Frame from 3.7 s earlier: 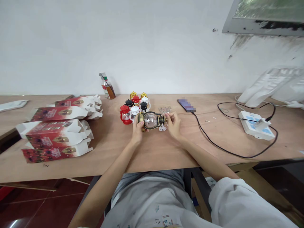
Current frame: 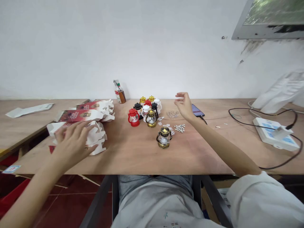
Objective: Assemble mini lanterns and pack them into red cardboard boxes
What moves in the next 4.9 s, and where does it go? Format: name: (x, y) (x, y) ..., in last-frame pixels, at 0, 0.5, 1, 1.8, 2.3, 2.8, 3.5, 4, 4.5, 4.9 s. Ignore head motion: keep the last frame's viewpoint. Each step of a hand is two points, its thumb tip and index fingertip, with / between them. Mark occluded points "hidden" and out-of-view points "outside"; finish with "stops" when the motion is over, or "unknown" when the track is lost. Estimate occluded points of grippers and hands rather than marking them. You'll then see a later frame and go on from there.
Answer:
red cardboard box: (79, 116) (79, 116) (91, 115) (142, 100) (142, 126) (151, 119) stops
left hand: (102, 140)/(99, 124) (77, 145)/(68, 124) (101, 127)/(87, 109) (143, 107)/(148, 90) (149, 128)/(136, 105) (156, 123)/(149, 107) (156, 126)/(145, 106) (157, 128)/(149, 110) (157, 126)/(146, 110) (155, 126)/(150, 113)
right hand: (175, 102)/(177, 94) (176, 103)/(178, 97) (160, 106)/(161, 98) (154, 105)/(152, 103) (148, 111)/(149, 110) (156, 108)/(153, 109) (155, 109)/(151, 112) (152, 112)/(149, 101) (153, 110)/(146, 106) (151, 112)/(148, 112)

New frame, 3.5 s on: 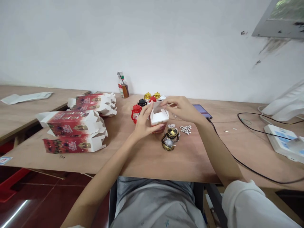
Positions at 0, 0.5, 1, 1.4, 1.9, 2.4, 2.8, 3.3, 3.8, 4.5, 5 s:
red cardboard box: (159, 118) (159, 119) (158, 119) (158, 120) (158, 118) (158, 117) (157, 118) (155, 117) (153, 115) (153, 116) (153, 118)
left hand: (163, 126)/(153, 103) (163, 128)/(157, 107) (164, 126)/(153, 107) (162, 125)/(157, 111) (162, 126)/(162, 115) (159, 126)/(164, 123) (159, 126)/(164, 123) (158, 126)/(162, 123) (158, 122)/(161, 121) (158, 122)/(155, 119) (158, 124)/(152, 125)
right hand: (164, 107)/(159, 110) (160, 110)/(158, 97) (162, 108)/(154, 103) (160, 110)/(156, 110) (162, 109)/(157, 108) (164, 105)/(163, 107) (160, 114)/(159, 111) (159, 113)/(155, 108) (157, 108)/(152, 106) (156, 108)/(151, 105) (153, 115)/(146, 108)

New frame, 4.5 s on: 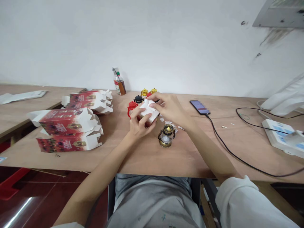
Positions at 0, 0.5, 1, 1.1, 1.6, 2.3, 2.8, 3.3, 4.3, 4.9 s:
bronze mini lantern: (166, 136) (166, 136) (166, 136) (166, 136) (166, 135) (166, 101) (168, 107) (164, 113) hidden hidden
red cardboard box: (149, 113) (149, 115) (132, 96) (129, 99) (147, 113) (162, 125) stops
left hand: (154, 119)/(150, 116) (154, 121)/(147, 122) (133, 116)/(111, 97) (131, 103)/(108, 90) (149, 117)/(140, 95) (161, 130)/(156, 111) (161, 131)/(158, 112) (161, 131)/(159, 108) (160, 131)/(163, 112) (162, 131)/(155, 114)
right hand: (151, 104)/(145, 101) (147, 112)/(140, 104) (145, 115)/(137, 117) (141, 118)/(133, 119) (171, 136)/(165, 126) (173, 88)/(169, 87) (168, 98)/(167, 94) (164, 115)/(163, 106) (168, 107)/(165, 105) (163, 117)/(161, 115)

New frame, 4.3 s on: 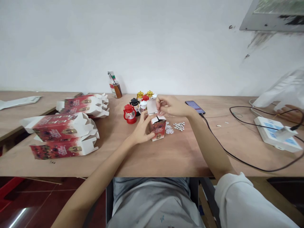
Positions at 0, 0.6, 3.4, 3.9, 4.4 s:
red cardboard box: (158, 127) (157, 126) (136, 86) stops
left hand: (156, 132)/(158, 114) (158, 132)/(150, 116) unknown
right hand: (162, 109)/(159, 107) (158, 118)/(156, 117) (173, 119)/(171, 116) (174, 125)/(173, 124) (172, 125)/(173, 124)

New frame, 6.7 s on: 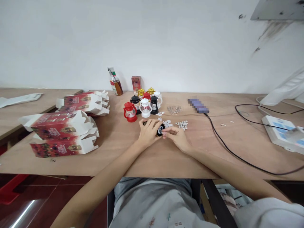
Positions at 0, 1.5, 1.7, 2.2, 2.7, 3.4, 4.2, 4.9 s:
left hand: (165, 133)/(162, 124) (160, 133)/(162, 123) (158, 135)/(163, 125) (163, 137)/(165, 126) (164, 138)/(167, 127) (160, 130)/(159, 120) (166, 139)/(168, 128) (165, 135)/(164, 123)
right hand: (162, 133)/(162, 132) (176, 124)/(176, 125) (176, 123)/(176, 125) (166, 132)/(164, 132) (165, 134)/(164, 134) (169, 151)/(170, 151) (167, 135)/(165, 136) (179, 125)/(179, 125)

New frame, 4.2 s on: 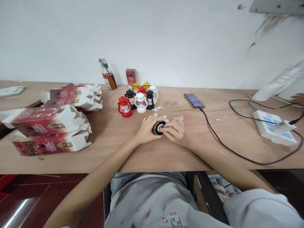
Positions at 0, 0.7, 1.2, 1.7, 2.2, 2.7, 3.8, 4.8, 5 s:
left hand: (162, 134)/(164, 123) (160, 130)/(160, 118) (161, 131)/(160, 119) (161, 131)/(160, 120) (162, 133)/(163, 122) (161, 134)/(163, 122) (160, 129)/(158, 118) (161, 134)/(163, 124) (162, 134)/(163, 124)
right hand: (163, 131)/(161, 131) (175, 120)/(175, 120) (174, 120)/(174, 121) (174, 120)/(173, 121) (163, 129)/(163, 129) (163, 129)/(161, 128) (169, 124)/(167, 124) (165, 128)/(160, 128) (164, 128)/(160, 128)

